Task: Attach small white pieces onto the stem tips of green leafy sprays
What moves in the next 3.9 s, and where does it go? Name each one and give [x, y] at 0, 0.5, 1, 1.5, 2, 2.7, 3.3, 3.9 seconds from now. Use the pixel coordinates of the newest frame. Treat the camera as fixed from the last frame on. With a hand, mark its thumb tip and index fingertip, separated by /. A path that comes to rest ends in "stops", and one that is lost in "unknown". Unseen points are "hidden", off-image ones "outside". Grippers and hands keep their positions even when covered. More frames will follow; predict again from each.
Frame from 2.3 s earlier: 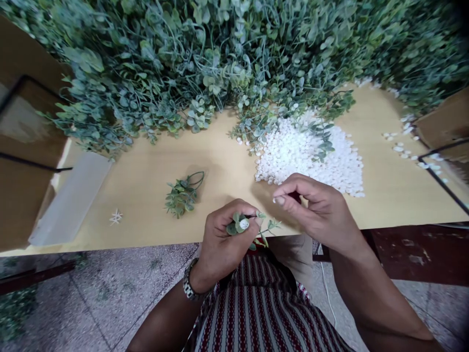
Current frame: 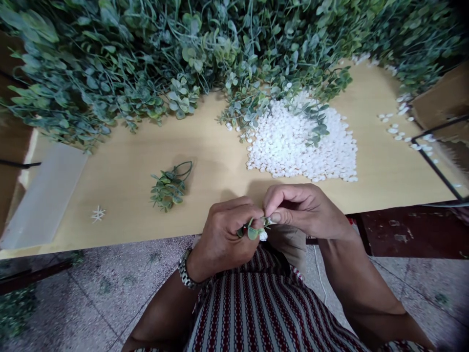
green leafy spray with white buds: [256, 229] [255, 228] [256, 225] [253, 214] [257, 219] [248, 206] [260, 219] [263, 223]
small white bud piece: [269, 218] [268, 217] [268, 217] [268, 201] [259, 209] [250, 200] [265, 212] [269, 217]
small white bud piece: hidden hidden hidden hidden hidden [283, 185] [286, 215] [282, 218]
left hand: [259, 224]/[264, 235] [257, 222]/[263, 232] [258, 220]/[263, 230] [265, 205]/[267, 212] [276, 215]/[268, 223] [266, 206]/[270, 205] [278, 217]/[280, 230] [275, 221]/[277, 234]
right hand: [267, 219]/[271, 222] [267, 216]/[269, 217] [267, 212]/[270, 213] [273, 216]/[269, 210] [280, 216]/[278, 218] [284, 185]/[283, 186] [287, 213]/[282, 213] [281, 218]/[280, 221]

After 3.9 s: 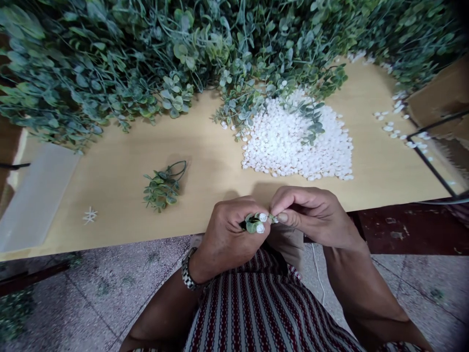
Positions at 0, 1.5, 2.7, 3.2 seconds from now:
green leafy spray with looped stem: [163, 188] [163, 188] [163, 188] [176, 193]
left hand: [269, 221]/[271, 233] [269, 219]/[266, 234] [269, 277]/[268, 276] [159, 185]/[192, 177]
right hand: [274, 218]/[274, 221] [274, 218]/[275, 221] [301, 207]/[297, 209] [286, 214]/[283, 216]

